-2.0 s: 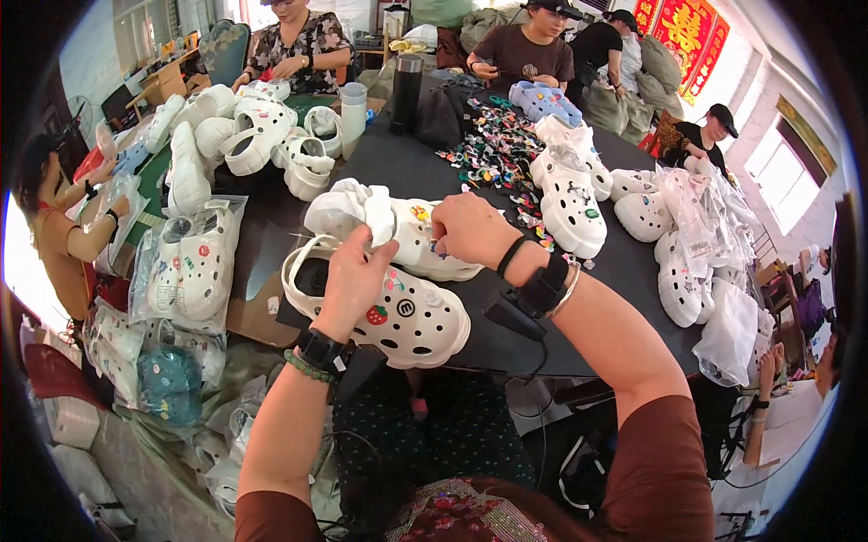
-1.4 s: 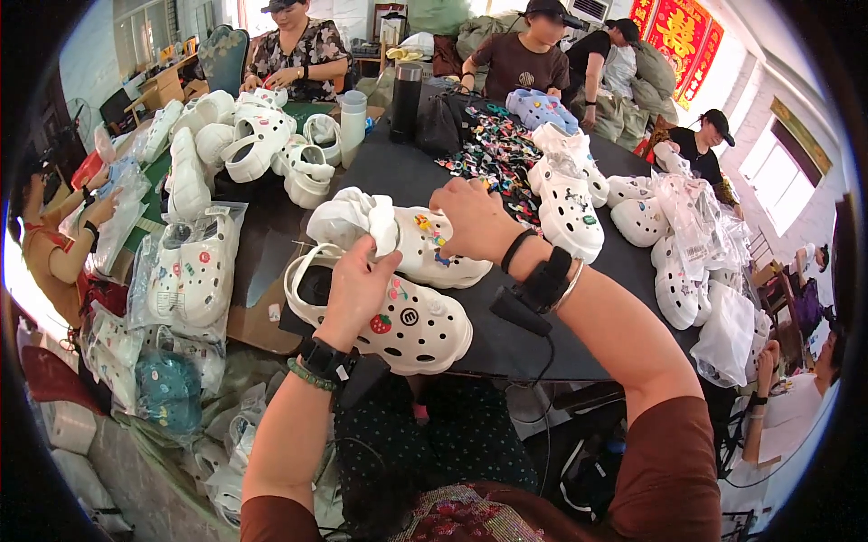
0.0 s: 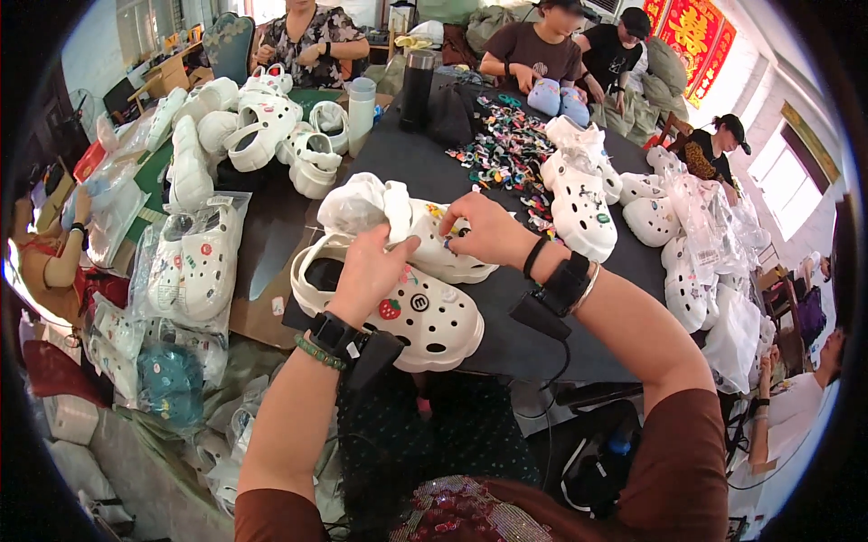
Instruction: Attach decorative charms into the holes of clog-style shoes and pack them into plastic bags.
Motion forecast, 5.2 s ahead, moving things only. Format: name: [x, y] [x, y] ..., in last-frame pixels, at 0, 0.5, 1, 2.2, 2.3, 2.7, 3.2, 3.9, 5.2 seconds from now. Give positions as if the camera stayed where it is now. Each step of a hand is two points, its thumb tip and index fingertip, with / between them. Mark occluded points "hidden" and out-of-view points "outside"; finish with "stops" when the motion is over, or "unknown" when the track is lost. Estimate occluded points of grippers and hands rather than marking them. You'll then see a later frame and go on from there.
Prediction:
left hand: [417, 240]/[407, 236] [417, 242]/[411, 238] [421, 246]/[412, 242] [420, 257]/[420, 249] [422, 257]/[422, 250] [414, 250]/[412, 247] [414, 250]/[409, 242] [415, 250]/[411, 244] [414, 253]/[409, 252]
right hand: [451, 248]/[448, 235] [459, 241]/[459, 236] [460, 247]/[457, 242] [455, 260]/[452, 209] [455, 260]/[451, 208] [455, 258]/[452, 218] [454, 254]/[458, 244] [442, 256]/[463, 195] [449, 257]/[451, 209]

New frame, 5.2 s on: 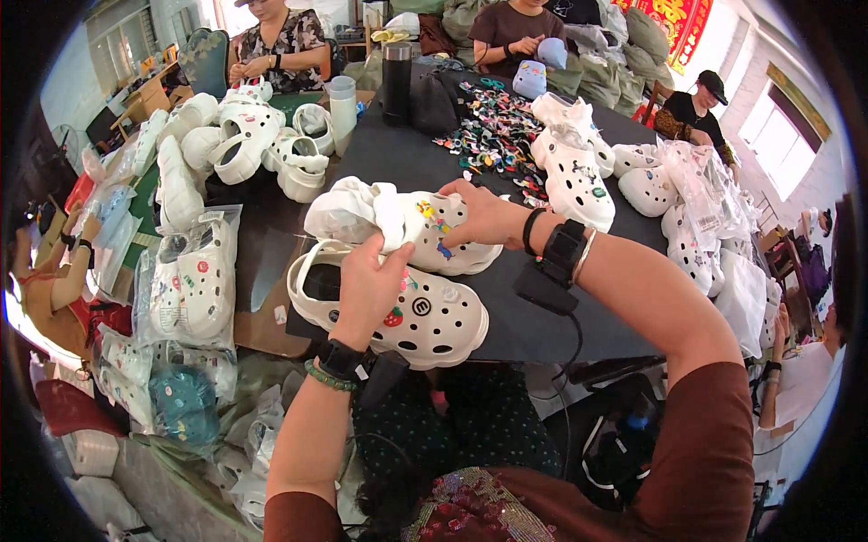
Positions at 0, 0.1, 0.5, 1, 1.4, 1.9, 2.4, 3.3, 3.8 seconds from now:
white clog with yellow and blue charms: [410, 226] [408, 226] [406, 225] [408, 227] [411, 226] [417, 216] [413, 209] [413, 231] [263, 113]
white clog with strawberry charm: [399, 309] [399, 309] [399, 309] [399, 309] [399, 309] [399, 309] [404, 279] [395, 322] [263, 179]
round black charm: hidden hidden hidden [468, 224] [468, 224] [468, 224] [462, 212] [474, 237] [288, 84]
left hand: [408, 248]/[404, 247] [410, 249]/[406, 249] [408, 244]/[405, 240] [403, 240]/[394, 239] [392, 239]/[375, 230] [402, 229]/[363, 210] [401, 210]/[369, 198] [383, 260]/[369, 239] [239, 140]/[238, 136]
right hand: [445, 248]/[442, 199] [444, 249]/[441, 197] [447, 245]/[441, 196] [509, 264]/[516, 232] [510, 287]/[508, 272] [512, 286]/[509, 271] [509, 286]/[507, 270] [514, 290]/[510, 273] [522, 295]/[517, 276]

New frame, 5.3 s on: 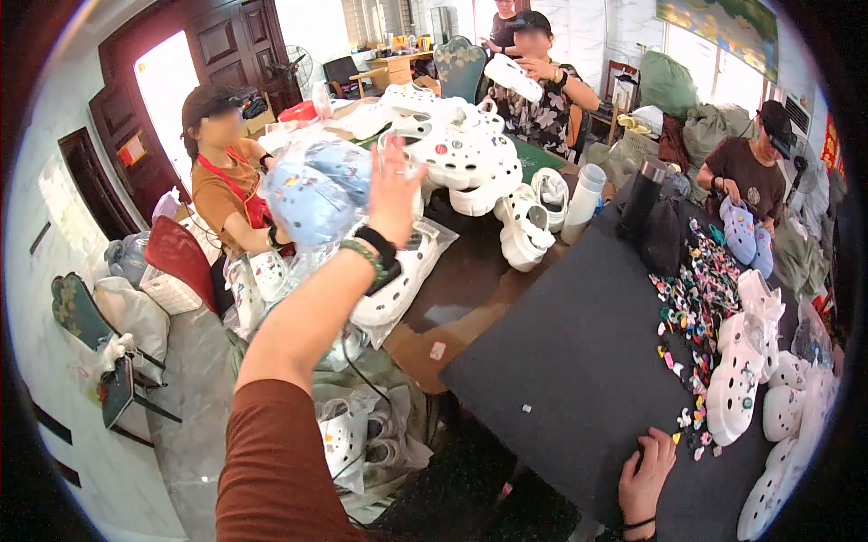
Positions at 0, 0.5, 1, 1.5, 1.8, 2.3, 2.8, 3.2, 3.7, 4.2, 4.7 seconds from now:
blue clog with purple cup charm: [305, 203] [399, 166] [559, 407] [570, 417] [561, 421] [561, 422] [556, 437] [570, 447] [559, 438] [548, 405] [505, 324]
blue clog with small charms: [343, 172] [469, 177] [632, 423] [615, 432] [603, 424] [604, 426] [615, 398] [608, 377] [604, 369] [591, 321] [515, 244]
clear plastic bag: [321, 190] [428, 167] [604, 409] [612, 425] [605, 425] [606, 423] [598, 421] [580, 417] [574, 407] [638, 420] [648, 494]
left hand: [408, 190]/[428, 162] [422, 243]/[483, 214] [592, 496]/[628, 501] [590, 482]/[645, 442] [607, 387]/[628, 326] [588, 405]/[591, 394] [621, 399]/[625, 389] [566, 403]/[589, 376] [552, 389]/[574, 360] [534, 355]/[560, 346] [463, 295]/[470, 272]
right hand: [637, 461]/[644, 446] [634, 452]/[642, 438] [626, 450]/[639, 433] [630, 452]/[642, 432] [635, 448]/[639, 433] [649, 462]/[659, 452] [574, 475]/[596, 445] [648, 455]/[666, 438] [624, 462]/[643, 444] [689, 466]/[689, 466] unknown

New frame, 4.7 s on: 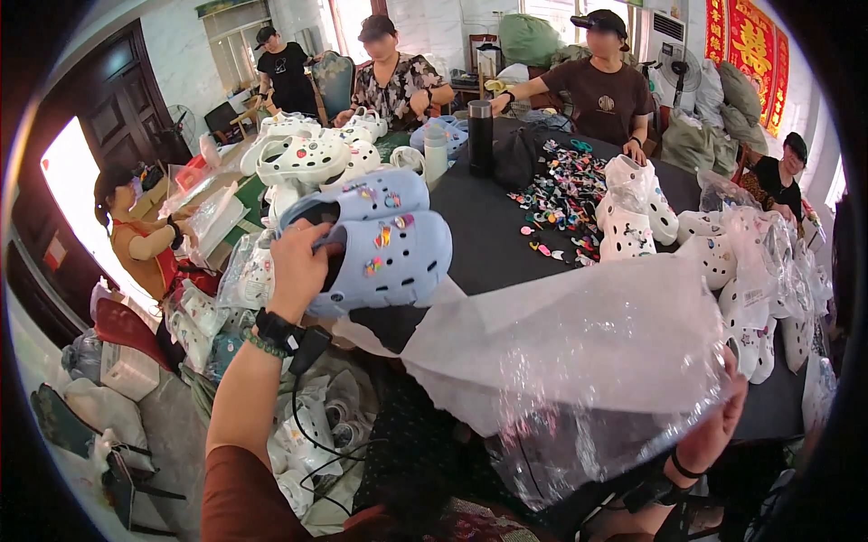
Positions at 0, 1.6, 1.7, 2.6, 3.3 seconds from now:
blue clog with purple cup charm: [376, 262] [490, 308] stops
blue clog with small charms: [364, 201] [475, 253] stops
clear plastic bag: [576, 366] [655, 411] [651, 404] [424, 399] [397, 448]
left hand: [334, 248]/[334, 230] [479, 480]/[506, 388] [475, 492]/[503, 396] [403, 425]/[399, 393] [391, 438]/[371, 385]
right hand: [717, 393]/[717, 383] [713, 428]/[745, 412] [710, 425]/[743, 410] [424, 468]/[412, 457] [415, 450]/[408, 421]

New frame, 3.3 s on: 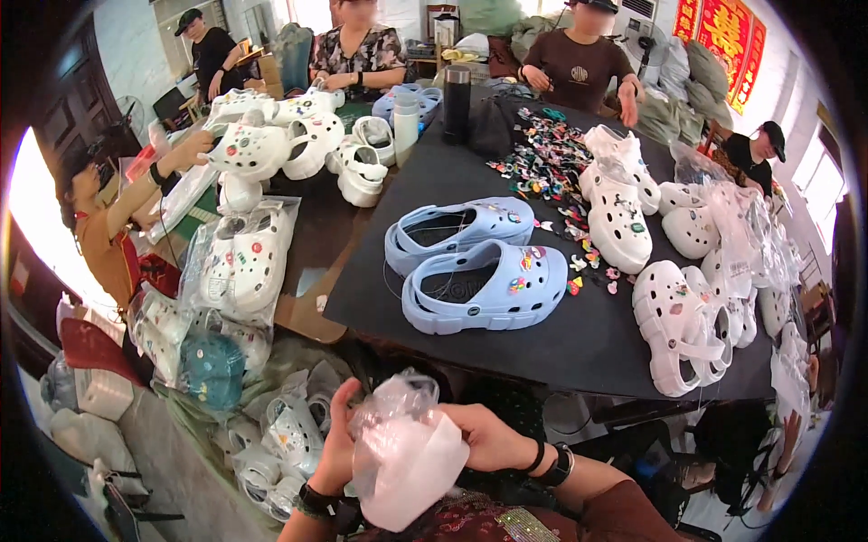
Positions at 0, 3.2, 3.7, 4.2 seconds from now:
clear plastic bag: [404, 451] [416, 411] [384, 403] [324, 376]
left hand: [397, 441]/[361, 385] [384, 415]/[376, 394] [358, 413]/[352, 395] [312, 393]/[302, 376]

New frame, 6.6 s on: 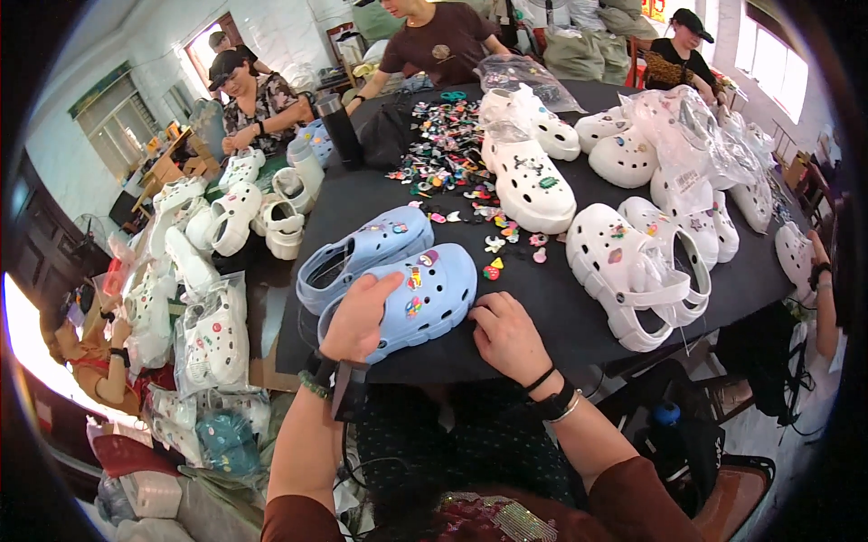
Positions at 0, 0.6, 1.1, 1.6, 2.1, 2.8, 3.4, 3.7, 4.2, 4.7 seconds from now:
blue clog with purple cup charm: [406, 301] [411, 313] [410, 313] [408, 313] [408, 316] [412, 316] [408, 304] [374, 317] [361, 318] [361, 318]
red strawberry charm: [491, 271] [491, 271] [495, 276] [461, 317] [453, 320] [457, 324] [447, 302] [403, 318] [381, 312] [381, 312]
left hand: [400, 274]/[412, 279] [418, 323]/[420, 302] [420, 319]/[426, 301] [419, 308]/[425, 299] [425, 316]/[430, 298] [431, 326]/[431, 306] [425, 305]/[418, 298] [373, 308]/[352, 310] [346, 277]/[316, 253] [376, 215]/[355, 237]
right hand: [482, 327]/[477, 317] [509, 270]/[503, 257] [500, 270]/[499, 266] [473, 319]/[467, 312] [464, 318]/[460, 313] [476, 315]/[465, 225] [450, 308]/[466, 248] [464, 336]/[459, 298] [542, 251]/[545, 243] [547, 256]/[544, 248]

